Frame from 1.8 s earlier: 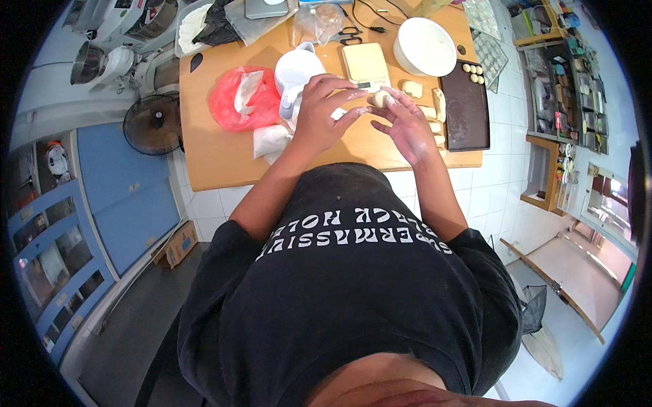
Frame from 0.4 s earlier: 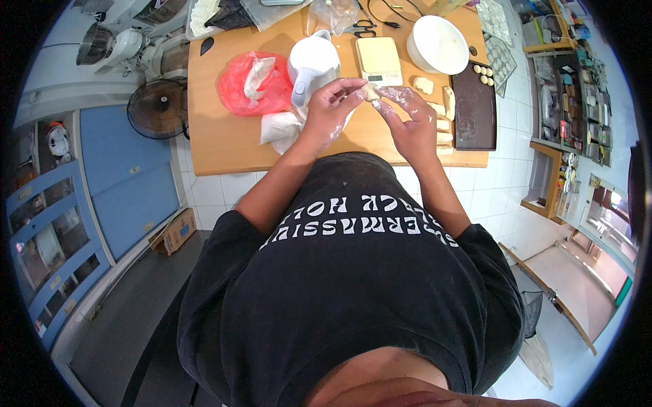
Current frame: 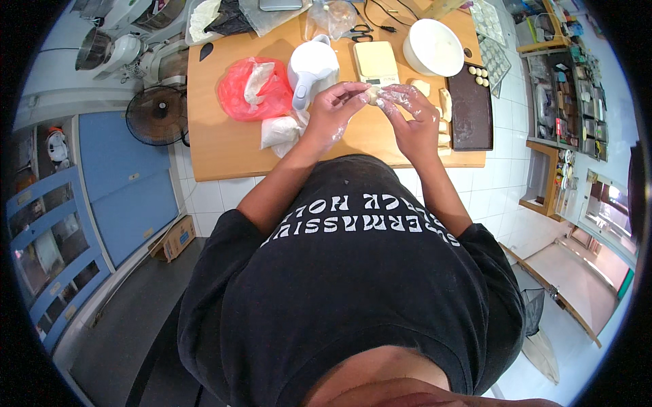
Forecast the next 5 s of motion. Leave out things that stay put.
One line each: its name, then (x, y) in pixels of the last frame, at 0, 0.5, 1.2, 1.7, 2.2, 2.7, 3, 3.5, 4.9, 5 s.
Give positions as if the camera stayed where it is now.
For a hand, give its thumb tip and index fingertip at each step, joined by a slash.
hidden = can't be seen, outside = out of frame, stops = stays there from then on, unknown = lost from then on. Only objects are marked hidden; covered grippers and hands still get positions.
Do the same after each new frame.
small piece of pale dough: (373, 95) (374, 102) (362, 105) (368, 107) (367, 107) (360, 106) (369, 108) (366, 113) stops
left hand: (364, 98)/(366, 87) (368, 108)/(370, 93) (357, 109)/(357, 95) (362, 113)/(362, 97) (360, 111)/(360, 96) (358, 107)/(357, 96) (359, 113)/(360, 101) (359, 119)/(361, 104) (350, 122)/(350, 111) (349, 122)/(351, 111)
right hand: (383, 104)/(383, 94) (386, 109)/(384, 100) (374, 113)/(372, 102) (379, 112)/(378, 101) (380, 109)/(380, 96) (371, 118)/(372, 103) (380, 114)/(382, 99) (375, 111)/(388, 85) (371, 109)/(362, 113) (371, 107)/(361, 110)

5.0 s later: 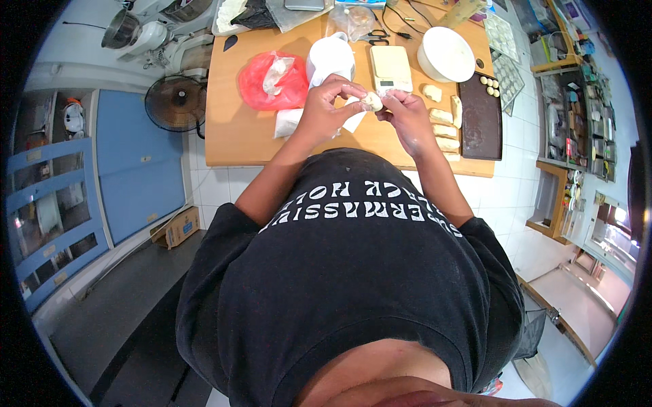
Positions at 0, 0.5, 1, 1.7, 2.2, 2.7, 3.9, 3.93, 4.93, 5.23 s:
small piece of pale dough: (373, 102) (366, 98) (361, 99) (365, 93) (369, 95) (367, 99) (403, 110) (407, 111) (446, 127) (457, 115)
left hand: (361, 109)/(363, 98) (360, 101)/(363, 86) (356, 99)/(358, 95) (355, 93)/(358, 91) (363, 97)/(362, 88) (363, 96)/(364, 90) (399, 123)/(399, 101) (402, 122)/(402, 101) (443, 127)/(441, 125) (450, 112)/(449, 112)
right hand: (382, 95)/(372, 99) (374, 103)/(369, 98) (371, 104)/(369, 105) (375, 94)/(370, 90) (379, 93)/(374, 89) (370, 108)/(368, 97) (416, 115)/(412, 106) (419, 118)/(416, 107) (450, 128)/(446, 122) (461, 126)/(465, 111)

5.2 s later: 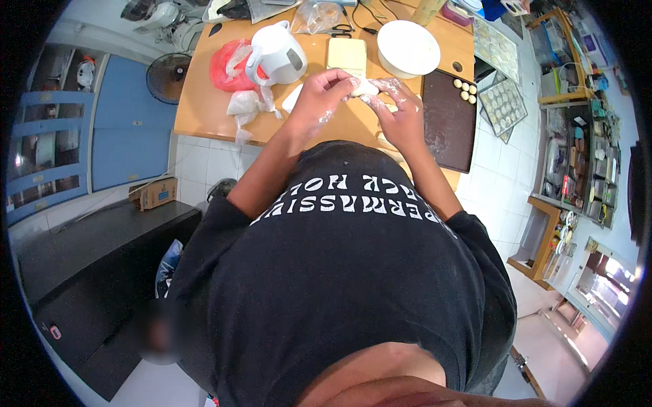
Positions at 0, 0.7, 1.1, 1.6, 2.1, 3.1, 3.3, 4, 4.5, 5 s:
small piece of pale dough: (364, 89) (378, 87) (382, 101) (364, 81) (363, 92) (372, 89) (379, 95) (380, 85) (371, 88) (368, 84)
left hand: (355, 84)/(357, 87) (365, 91)/(362, 69) (377, 113)/(373, 90) (360, 89)/(359, 79) (359, 98)/(362, 89) (362, 93)/(363, 77) (368, 103)/(371, 88) (371, 87)/(375, 78) (363, 84)/(365, 80) (361, 80)/(348, 60)
right hand: (366, 100)/(373, 83) (389, 84)/(378, 86) (395, 92)/(379, 92) (381, 89)/(378, 81) (373, 96)/(369, 100) (384, 100)/(383, 91) (387, 99)/(385, 92) (384, 97)/(389, 84) (377, 97)/(384, 88) (375, 98)/(382, 80)

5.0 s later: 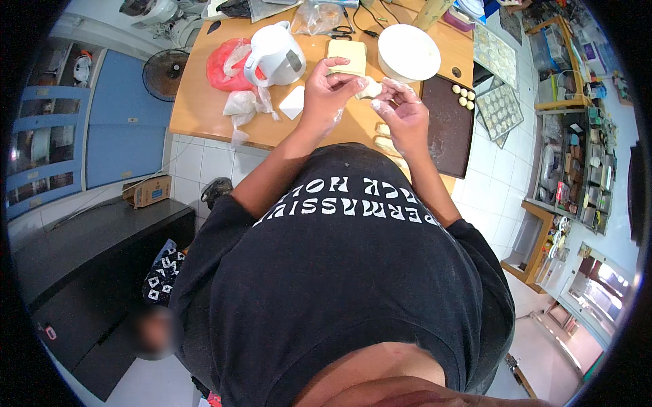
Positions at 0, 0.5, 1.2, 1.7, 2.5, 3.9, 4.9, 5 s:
small piece of pale dough: (369, 89) (375, 104) (360, 124) hidden hidden hidden hidden (359, 120)
left hand: (362, 84)/(350, 64) (314, 94)/(319, 87) (281, 111)/(281, 107) (295, 122)/(296, 101) (295, 126)/(295, 105) stops
right hand: (375, 103)/(383, 84) (379, 106)/(385, 95) (356, 126)/(361, 119) (328, 136)/(347, 125) (325, 133)/(347, 124) (331, 125)/(351, 115) (330, 127)/(352, 119) (342, 121)/(366, 117)

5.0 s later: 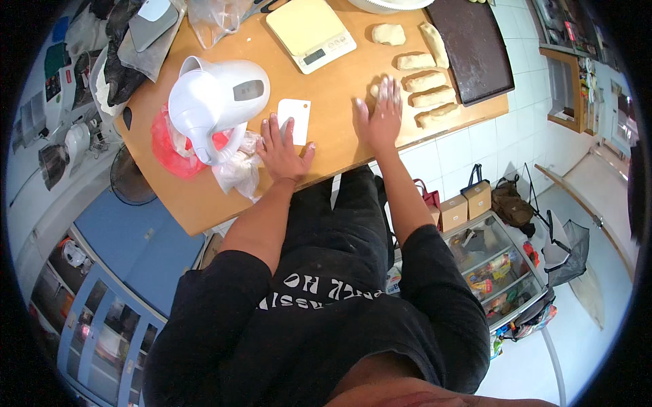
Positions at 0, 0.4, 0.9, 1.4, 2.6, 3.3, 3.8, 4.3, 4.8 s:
small piece of pale dough: (376, 91) (374, 92) (372, 87) (373, 77) hidden hidden hidden hidden hidden
right hand: (357, 104)/(382, 82) (352, 111)/(379, 88) (352, 104)/(373, 81) (350, 94)/(372, 71) (345, 119)/(354, 96) (358, 89)/(372, 71) (349, 89)/(357, 72) (344, 95)/(350, 78) (339, 108)/(344, 88)

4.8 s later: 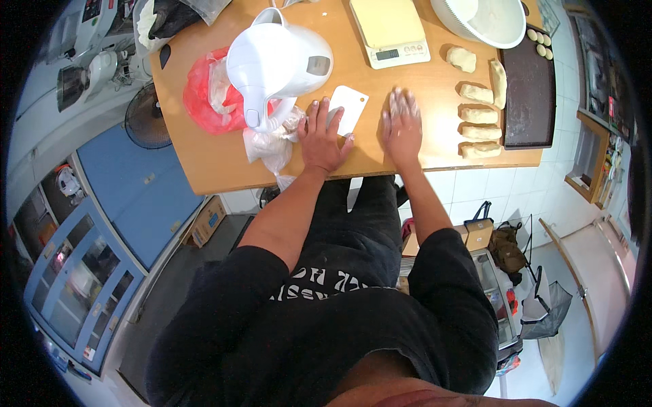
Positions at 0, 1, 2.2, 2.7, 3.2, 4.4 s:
right hand: (392, 111)/(404, 94) (389, 126)/(404, 108) (406, 93)/(421, 76) (409, 89)/(423, 74) (387, 122)/(399, 100) (392, 105)/(405, 87)

